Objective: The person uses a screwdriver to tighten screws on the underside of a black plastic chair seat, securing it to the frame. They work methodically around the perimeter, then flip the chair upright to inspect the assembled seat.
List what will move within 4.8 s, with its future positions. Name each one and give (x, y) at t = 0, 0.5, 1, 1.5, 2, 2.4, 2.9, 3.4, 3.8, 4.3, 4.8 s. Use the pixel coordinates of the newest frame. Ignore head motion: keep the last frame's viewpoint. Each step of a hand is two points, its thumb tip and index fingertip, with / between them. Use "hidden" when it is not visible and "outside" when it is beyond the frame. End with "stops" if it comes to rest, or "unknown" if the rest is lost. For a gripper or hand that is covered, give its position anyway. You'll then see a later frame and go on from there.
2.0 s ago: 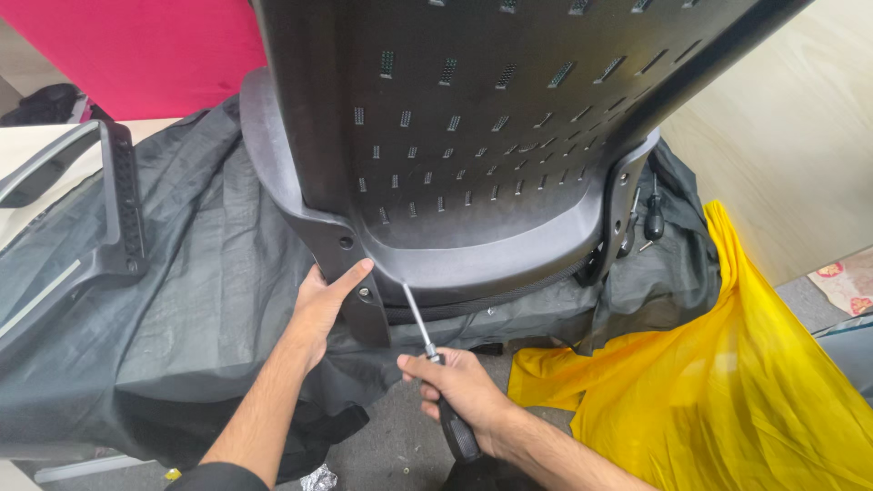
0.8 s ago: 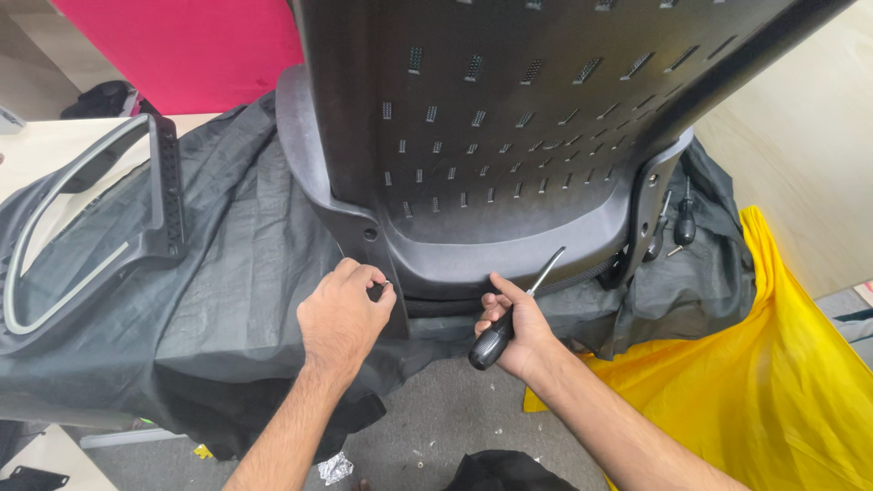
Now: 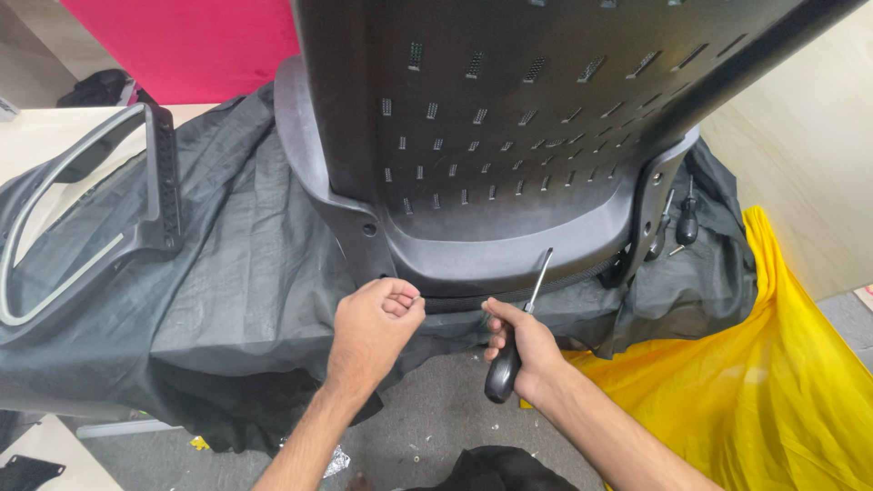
large black-handled screwdriver: (517, 336) (518, 345) (628, 335) (695, 255) (689, 221) (684, 230) (702, 278) (679, 297) (669, 299) (692, 283) (699, 276)
black perforated plastic chair: (520, 116) (520, 116) (517, 126) (506, 131) (499, 138) (514, 125) (516, 109) (528, 102) stops
small metal screw: (419, 296) (475, 312) (616, 292) hidden hidden hidden hidden hidden hidden hidden hidden
left hand: (420, 302)/(414, 298) (478, 337)/(477, 327) (398, 268)/(325, 239) (390, 249)/(349, 228) (375, 254)/(352, 231) (374, 223)/(334, 213) (383, 231)/(321, 221) (393, 228)/(324, 218) (394, 222)/(325, 213) (399, 253)/(333, 227) (660, 223)/(635, 213)
right hand: (489, 300)/(488, 310) (484, 314)/(470, 326) (609, 297)/(611, 308) (669, 237)/(675, 240) (673, 195)/(672, 209) (668, 195)/(654, 207) (679, 250)/(676, 263) (660, 267)/(665, 282) (662, 291)/(655, 279) (689, 275)/(675, 269) (713, 263)/(673, 263)

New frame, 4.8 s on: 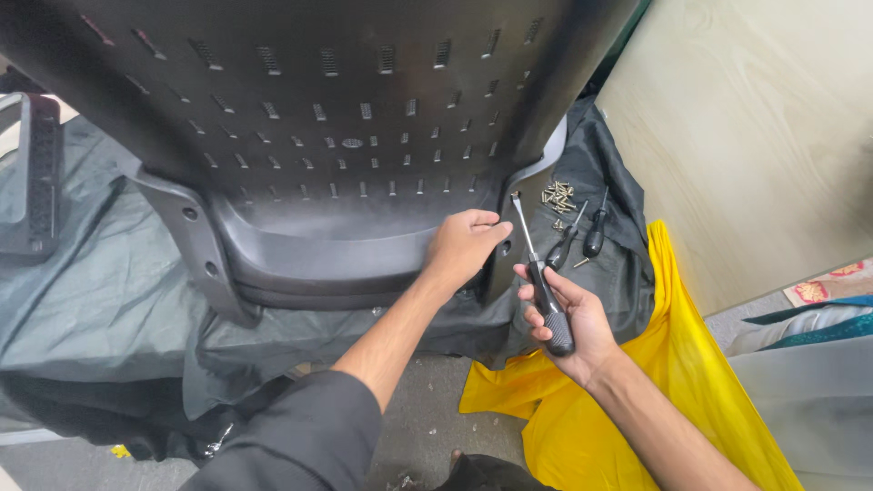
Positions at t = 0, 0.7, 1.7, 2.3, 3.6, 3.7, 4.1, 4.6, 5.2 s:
large black-handled screwdriver: (540, 282) (520, 285) (527, 279) stops
left hand: (505, 228)/(492, 217) (523, 218)/(519, 216) (526, 221)/(519, 236) (525, 218)/(507, 198) (529, 236)/(520, 255) (527, 234)/(518, 252) (532, 242)/(515, 264) (525, 240)/(521, 256) (526, 232)/(526, 250)
right hand: (551, 270)/(520, 269) (531, 269)/(513, 276) (516, 269)/(508, 271) (533, 259)/(515, 275) (526, 256)/(506, 268) (530, 251)/(504, 263) (518, 260)/(513, 275) (535, 263)/(512, 272) (536, 258)/(513, 273)

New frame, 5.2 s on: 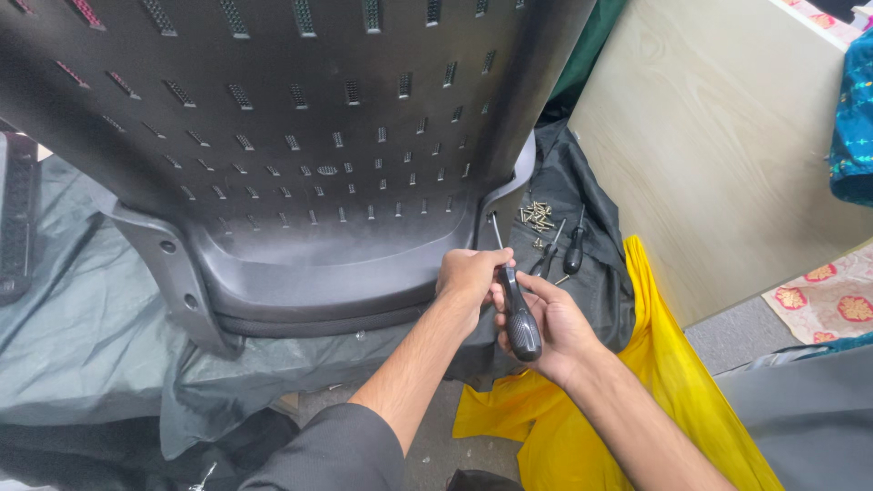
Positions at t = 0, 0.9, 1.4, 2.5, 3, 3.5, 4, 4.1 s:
left hand: (509, 249)/(510, 267) (510, 252)/(507, 267) (506, 249)/(502, 270) (515, 253)/(510, 238) (514, 250)/(504, 245) (510, 245)/(504, 251) (509, 249)/(500, 249) (511, 252)/(491, 235)

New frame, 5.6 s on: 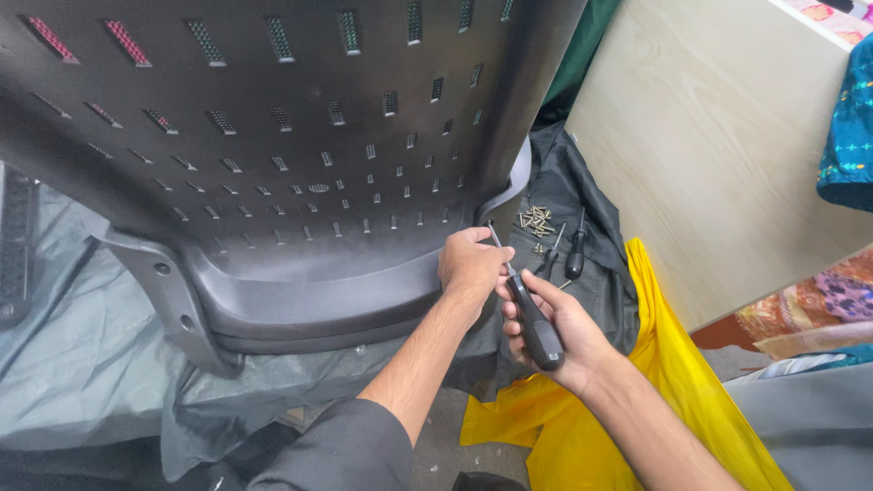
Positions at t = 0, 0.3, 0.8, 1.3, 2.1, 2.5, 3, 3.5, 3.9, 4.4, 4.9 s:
left hand: (510, 253)/(489, 230) (512, 217)/(514, 211) (524, 188)/(522, 172) (529, 187)/(526, 172) (518, 201)/(513, 187) (516, 205)/(511, 192) (516, 202)/(512, 190) (503, 202)/(513, 177) (502, 200)/(514, 170) (494, 200)/(505, 171) (502, 207)/(509, 176)
right hand: (527, 277)/(505, 295) (525, 271)/(502, 285) (518, 274)/(502, 293) (524, 284)/(498, 301) (523, 281)/(505, 302) (513, 284)/(507, 305) (516, 286)/(510, 298) (541, 282)/(524, 292) (533, 286)/(515, 301) (532, 288)/(507, 297) (521, 284)/(503, 301)

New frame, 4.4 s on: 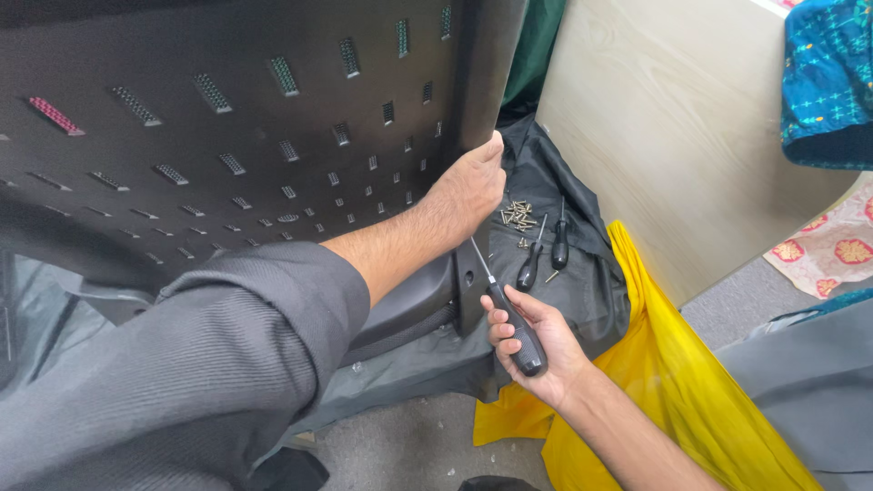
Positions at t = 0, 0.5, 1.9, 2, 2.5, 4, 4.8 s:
right hand: (510, 288)/(488, 300) (500, 286)/(484, 304) (488, 288)/(484, 303) (482, 291)/(485, 305) (494, 282)/(480, 301) (486, 290)/(477, 309) (496, 289)/(483, 301)

